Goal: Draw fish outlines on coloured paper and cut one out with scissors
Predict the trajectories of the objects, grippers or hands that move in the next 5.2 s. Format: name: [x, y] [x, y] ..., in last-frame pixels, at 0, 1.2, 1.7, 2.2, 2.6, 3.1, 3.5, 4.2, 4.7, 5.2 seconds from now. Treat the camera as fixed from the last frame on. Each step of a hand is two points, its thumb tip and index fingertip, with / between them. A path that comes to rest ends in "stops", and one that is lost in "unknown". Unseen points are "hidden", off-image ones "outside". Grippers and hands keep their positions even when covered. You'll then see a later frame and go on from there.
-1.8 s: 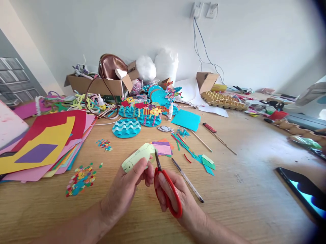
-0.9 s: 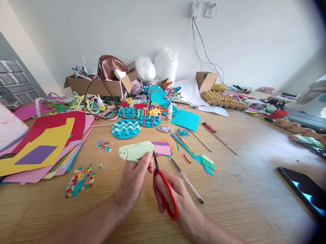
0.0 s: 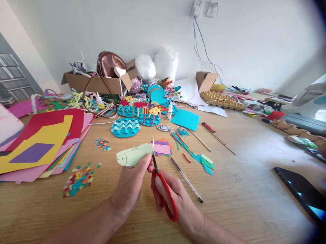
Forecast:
red-handled scissors: [161, 184] [162, 185] [163, 185] [163, 185] [163, 185] [163, 185] [163, 185] [163, 184] [159, 191] [162, 187]
light green paper fish: [134, 155] [134, 157] [133, 156] [134, 152] [135, 149] [135, 147] [135, 146] [132, 151] [129, 165] [127, 165]
left hand: [151, 154]/[150, 163] [150, 154]/[151, 157] [150, 155]/[152, 159] [149, 155]/[151, 163] [150, 154]/[151, 161] [150, 154]/[152, 155] [150, 155]/[150, 154] [127, 135]/[139, 140] [133, 162]/[132, 169] [140, 159]/[137, 161]
right hand: [153, 172]/[157, 193] [154, 174]/[160, 195] [154, 173]/[161, 196] [153, 174]/[163, 195] [152, 175]/[163, 195] [153, 178]/[163, 196] [153, 178]/[163, 196] [153, 178]/[164, 193] [148, 185]/[163, 196] [151, 182]/[162, 196]

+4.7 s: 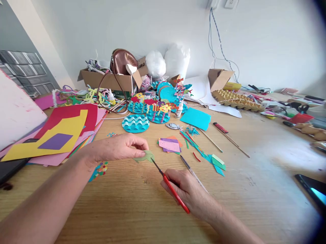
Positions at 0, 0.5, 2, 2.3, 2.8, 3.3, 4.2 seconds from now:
red-handled scissors: [170, 185] [173, 181] [178, 178] stops
light green paper fish: [143, 157] [141, 157] [159, 166] [161, 167] stops
left hand: [147, 155]/[145, 162] [154, 153]/[150, 155] [166, 152]/[165, 158] [167, 153]/[165, 160] [168, 150]/[165, 161] stops
right hand: [159, 178]/[174, 190] [163, 176]/[173, 190] [169, 167]/[170, 186] stops

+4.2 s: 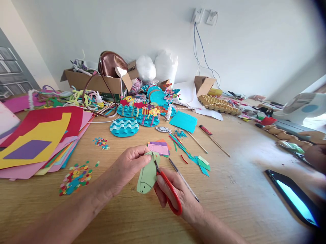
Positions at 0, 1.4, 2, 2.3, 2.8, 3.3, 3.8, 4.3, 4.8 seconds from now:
red-handled scissors: [165, 184] [164, 186] [163, 188] [161, 190] [160, 191] [159, 193] [157, 197] [157, 197] [160, 183]
light green paper fish: [148, 174] [143, 176] [137, 178] [130, 181] [126, 184] [120, 187] [114, 189] [115, 192] [118, 211]
left hand: [156, 156]/[149, 166] [152, 158]/[147, 167] [149, 161]/[141, 168] [145, 164]/[137, 169] [142, 170]/[133, 171] [138, 175]/[126, 176] [132, 179]/[124, 180] [134, 182]/[127, 184] [127, 198]/[123, 203]
right hand: [156, 173]/[160, 192] [157, 175]/[159, 195] [154, 178]/[161, 197] [150, 181]/[158, 199] [148, 185]/[160, 200] [144, 190]/[161, 202] [143, 195]/[160, 205] [144, 195]/[161, 207] [149, 179]/[159, 191]

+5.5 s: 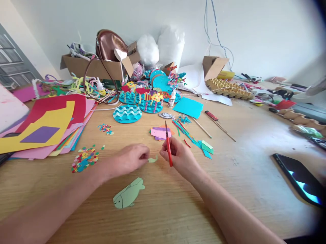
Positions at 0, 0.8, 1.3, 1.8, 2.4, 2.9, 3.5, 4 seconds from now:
red-handled scissors: [169, 147] [172, 146] [172, 147] [171, 146] [172, 144] [174, 143] stops
curved light green paper offcut: [152, 160] [158, 135] [151, 134] [154, 137] [152, 136] [149, 130] [153, 132] [154, 134]
left hand: [146, 161]/[145, 163] [161, 140]/[156, 141] [154, 135]/[149, 137] [156, 138]/[151, 140] [151, 135]/[151, 140] [148, 131]/[146, 134] [146, 132]/[143, 133] [148, 131]/[150, 135]
right hand: [161, 153]/[165, 151] [157, 152]/[161, 147] [158, 152]/[162, 148] [158, 150]/[162, 146] [160, 148]/[164, 145] [162, 147]/[164, 145] [162, 148]/[165, 143] [162, 146]/[166, 142]

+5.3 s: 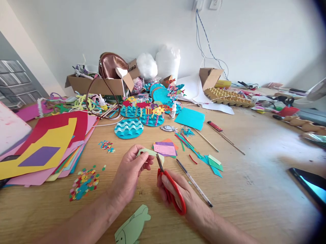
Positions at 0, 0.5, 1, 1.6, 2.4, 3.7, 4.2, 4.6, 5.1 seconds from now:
red-handled scissors: [169, 183] [169, 184] [169, 184] [168, 184] [168, 202] [169, 196] [176, 172] [180, 169] [182, 169]
curved light green paper offcut: [152, 152] [154, 156] [151, 156] [146, 154] [140, 169] [143, 160] [156, 169] [160, 170] [162, 173]
left hand: [152, 152]/[149, 155] [155, 155]/[152, 158] [154, 156]/[151, 159] [149, 155]/[147, 157] [142, 178]/[141, 176] [145, 162]/[142, 162] [157, 172]/[155, 173] [158, 166]/[156, 172] [160, 174]/[156, 179]
right hand: [159, 173]/[166, 193] [160, 172]/[164, 191] [160, 172]/[165, 191] [157, 176]/[169, 194] [158, 202]/[172, 211] [156, 193]/[173, 205] [162, 179]/[167, 175] [165, 173]/[171, 170] [166, 172]/[170, 171]

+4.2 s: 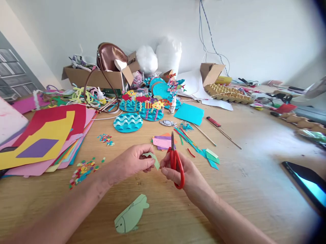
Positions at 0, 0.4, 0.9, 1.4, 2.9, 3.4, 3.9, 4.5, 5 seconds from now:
red-handled scissors: [175, 163] [179, 160] [180, 160] [179, 159] [178, 160] [174, 161] [172, 160] [174, 161] [161, 176]
curved light green paper offcut: [155, 160] [160, 161] [161, 164] [160, 164] [161, 164] [159, 162] [160, 175] [156, 174] [156, 174]
left hand: [156, 163]/[155, 164] [157, 157]/[155, 163] [159, 165]/[155, 170] [156, 163]/[156, 166] [161, 167]/[157, 169] [158, 166]/[155, 167] [156, 174]/[152, 176] [125, 221]/[133, 203] [123, 216]/[133, 209]
right hand: [161, 169]/[166, 165] [164, 164]/[170, 161] [165, 163]/[169, 162] [165, 162]/[170, 160] [165, 164]/[169, 161] [161, 165]/[166, 163] [162, 170]/[166, 164] [162, 168]/[166, 165] [156, 183]/[156, 182]

